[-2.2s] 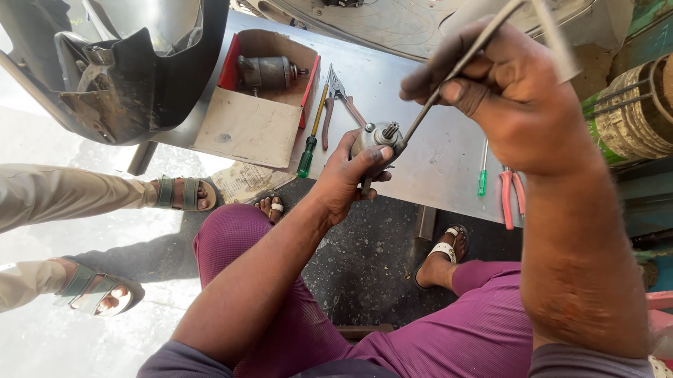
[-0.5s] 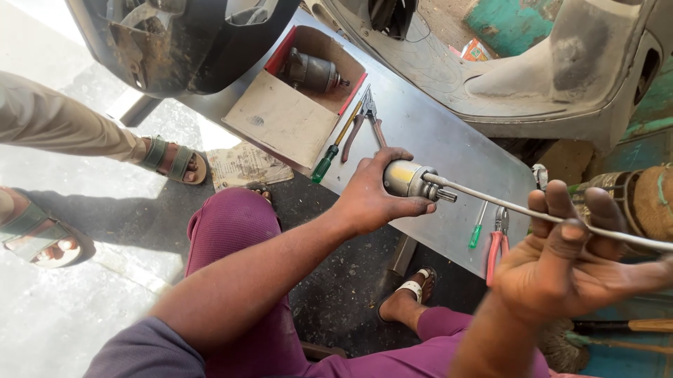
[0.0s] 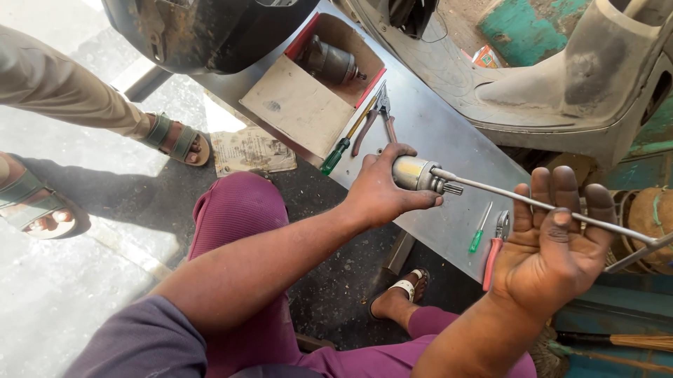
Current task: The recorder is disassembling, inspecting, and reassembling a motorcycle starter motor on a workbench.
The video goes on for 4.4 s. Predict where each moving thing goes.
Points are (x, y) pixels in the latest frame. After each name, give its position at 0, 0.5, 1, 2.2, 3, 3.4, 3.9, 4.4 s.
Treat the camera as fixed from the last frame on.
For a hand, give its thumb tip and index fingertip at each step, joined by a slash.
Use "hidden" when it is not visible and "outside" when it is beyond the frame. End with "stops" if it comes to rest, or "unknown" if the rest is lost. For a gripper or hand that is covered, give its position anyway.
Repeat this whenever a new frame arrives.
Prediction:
silver starter motor: (419, 175) (420, 176) (419, 176) (424, 175) (428, 177) stops
T-handle socket wrench: (547, 207) (546, 205) (548, 202) (537, 243) (554, 228) (540, 241) (540, 237) (545, 234)
left hand: (437, 207)/(406, 149) (439, 208)/(407, 151) (437, 207)/(406, 152) (438, 210)/(420, 147) (437, 213)/(428, 146) (436, 211)/(429, 145) stops
right hand: (563, 206)/(597, 185) (559, 205)/(602, 181) (567, 202)/(607, 180) (647, 267)/outside (658, 297)/(665, 278) (628, 297)/(630, 301) (628, 302)/(608, 310) (636, 309)/(630, 302)

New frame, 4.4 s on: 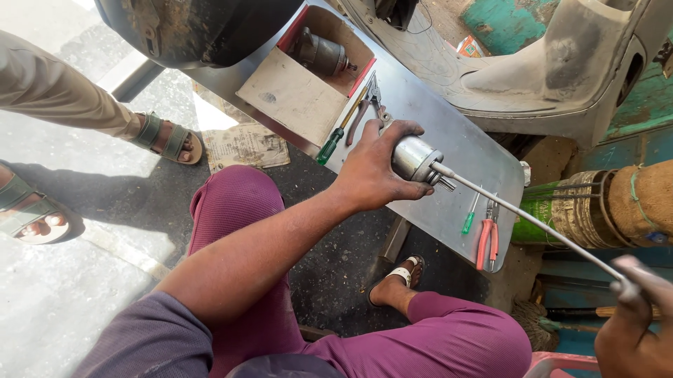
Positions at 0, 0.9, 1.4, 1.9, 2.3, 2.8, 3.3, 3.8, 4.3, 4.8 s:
silver starter motor: (417, 161) (419, 162) (419, 162) (417, 161) (421, 163) (433, 177) (394, 242) (394, 266) stops
T-handle socket wrench: (529, 218) (527, 221) (526, 227) (521, 234) (519, 236) (540, 248) (472, 290) (462, 314) (460, 312) (463, 317)
left hand: (425, 195)/(417, 128) (427, 197)/(420, 128) (427, 197)/(422, 127) (426, 195)/(417, 127) (426, 195)/(427, 129) (436, 212)/(439, 142) (400, 272)/(397, 219) (397, 300)/(395, 250) (398, 294)/(396, 248) (395, 290)/(395, 243)
right hand: (616, 286)/(611, 280) (616, 285)/(606, 282) (616, 287)/(626, 266) (622, 295)/(637, 267) (596, 290)/(573, 295) (623, 304)/(603, 307) (536, 337)/(535, 305) (494, 348)/(490, 325) (507, 356)/(487, 320) (487, 346)/(487, 327)

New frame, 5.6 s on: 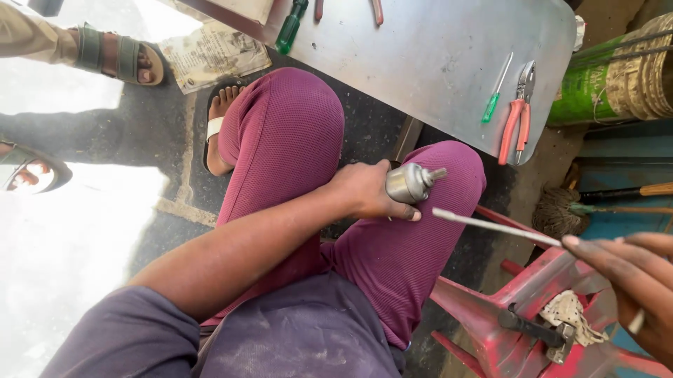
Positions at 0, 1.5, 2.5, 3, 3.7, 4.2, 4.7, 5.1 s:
silver starter motor: (408, 184) (405, 198) (406, 196) (404, 194) (404, 191) (407, 192) (405, 201) (403, 198)
T-handle socket wrench: (520, 233) (515, 220) (524, 207) (529, 194) (529, 208) (518, 191) (444, 243) (397, 236)
left hand: (410, 224)/(380, 178) (392, 226)/(411, 188) (392, 228)/(408, 182) (392, 225)/(407, 182) (392, 224)/(405, 180) (397, 224)/(408, 178) (395, 231)/(409, 190) (392, 228)/(403, 187)
right hand: (603, 261)/(575, 237) (568, 233)/(543, 203) (617, 212)/(619, 228) (628, 179)/(620, 179) (616, 197)/(610, 185) (594, 174)/(617, 135) (460, 211)/(464, 188) (431, 197)/(444, 196)

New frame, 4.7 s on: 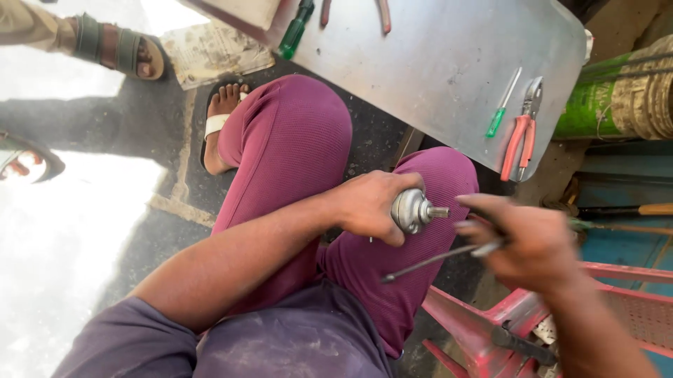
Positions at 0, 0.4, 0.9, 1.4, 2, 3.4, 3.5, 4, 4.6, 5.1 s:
silver starter motor: (409, 210) (408, 207) (407, 201) (410, 205) (407, 218) (401, 216) (402, 211) (399, 219) stops
T-handle socket wrench: (447, 255) (400, 244) (447, 202) (543, 235) (535, 253) (486, 268) (500, 263) (483, 269) (484, 265) (476, 263)
left hand: (397, 240)/(413, 199) (394, 236)/(408, 196) (397, 232)/(410, 190) (392, 238)/(426, 200) (380, 249)/(412, 220) (389, 234)/(401, 197) (390, 241)/(397, 202) (378, 246)/(398, 214) (377, 250)/(395, 220) (382, 238)/(396, 210)
right hand: (465, 224)/(470, 201) (436, 207)/(449, 207) (450, 207)/(449, 192) (635, 262)/(617, 261) (614, 300)/(616, 271) (518, 288)/(509, 271) (540, 295)/(529, 269) (540, 305)/(521, 264) (547, 304)/(521, 266) (537, 289)/(513, 261)

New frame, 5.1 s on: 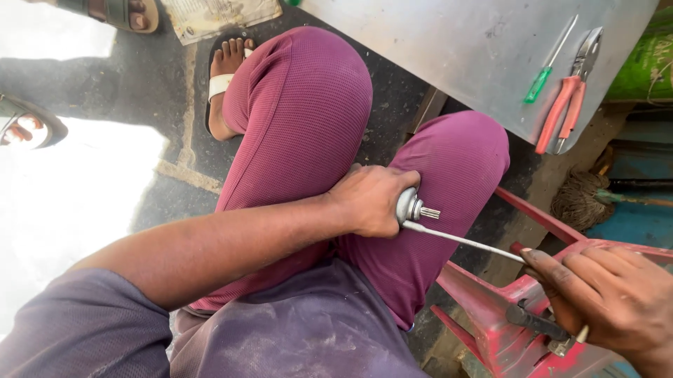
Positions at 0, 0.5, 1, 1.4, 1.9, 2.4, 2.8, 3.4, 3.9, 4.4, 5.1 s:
silver starter motor: (406, 206) (407, 205) (411, 199) (412, 209) (412, 211) (411, 207) (408, 206) (363, 156) (388, 137) (381, 109) (379, 102)
T-handle socket wrench: (489, 249) (484, 250) (500, 264) (514, 250) (512, 244) (490, 236) (474, 233) (550, 45) (592, 45) stops
left hand: (390, 223)/(405, 194) (391, 218)/(411, 181) (393, 210)/(411, 178) (399, 222)/(425, 190) (393, 219)/(422, 188) (389, 213)/(415, 185) (387, 211)/(412, 184) (379, 194)/(369, 138) (392, 188)/(400, 120) (377, 147)/(380, 86) (378, 148)/(371, 88)
right hand: (555, 277)/(530, 248) (519, 273)/(522, 258) (541, 299)/(541, 275) (568, 294)/(570, 267) (585, 301)/(550, 253) (516, 261)/(519, 254) (504, 245)/(491, 258) (537, 96)/(571, 53) (421, 139)/(436, 114) (420, 107)/(428, 101) (424, 107)/(421, 92)

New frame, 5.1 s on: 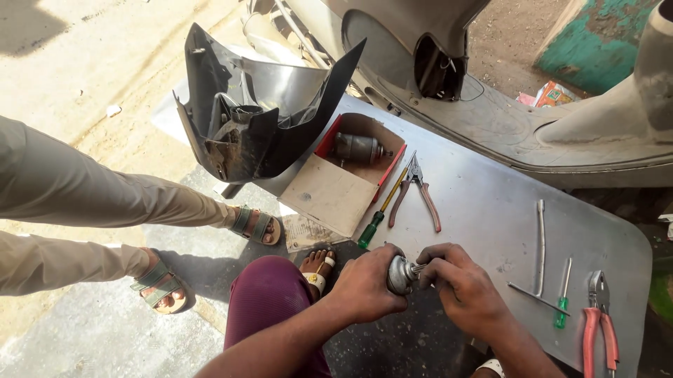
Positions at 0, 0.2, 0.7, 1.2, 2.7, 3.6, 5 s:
silver starter motor: (400, 274) (402, 276) (406, 276) (433, 268) (429, 266) (426, 258) (433, 264)
left hand: (401, 305)/(397, 265) (404, 308)/(400, 267) (407, 305)/(404, 264) (425, 291)/(430, 253) (420, 288)/(427, 250) stops
right hand: (427, 279)/(424, 269) (423, 277)/(425, 262) (437, 280)/(428, 268) (459, 270)/(460, 266) (449, 268)/(454, 271) (458, 265)/(449, 253) (456, 269)/(459, 261)

